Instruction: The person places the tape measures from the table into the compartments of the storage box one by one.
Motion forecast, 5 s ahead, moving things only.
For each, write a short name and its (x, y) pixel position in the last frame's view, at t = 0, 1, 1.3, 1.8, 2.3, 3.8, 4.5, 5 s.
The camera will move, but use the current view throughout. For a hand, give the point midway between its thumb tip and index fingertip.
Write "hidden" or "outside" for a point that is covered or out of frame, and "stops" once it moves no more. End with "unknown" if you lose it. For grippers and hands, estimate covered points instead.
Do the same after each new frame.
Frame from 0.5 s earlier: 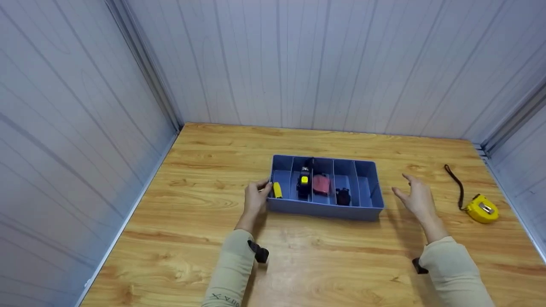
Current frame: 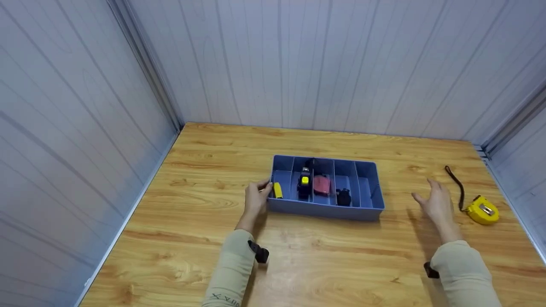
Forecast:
yellow tape measure with black strap: (483, 211) (483, 211) (483, 211) (480, 208) (480, 208) (470, 215) (459, 216) (453, 209)
right hand: (418, 184) (453, 191) (466, 196) (478, 206) (477, 207) (468, 217) (460, 217) (452, 212)

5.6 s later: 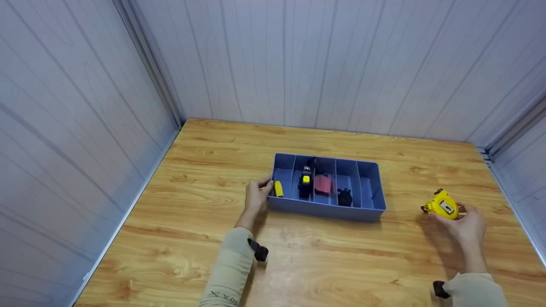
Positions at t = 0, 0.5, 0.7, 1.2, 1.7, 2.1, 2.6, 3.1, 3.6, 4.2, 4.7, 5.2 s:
yellow tape measure with black strap: (444, 206) (431, 200) (426, 198) (412, 192) (399, 188) (392, 186) (386, 185) (381, 185) (378, 187) (373, 189) (371, 190) (370, 192)
right hand: (442, 208) (430, 203) (425, 200) (410, 195) (397, 190) (389, 188) (382, 186) (379, 186) (376, 186) (369, 189) (367, 191) (364, 191)

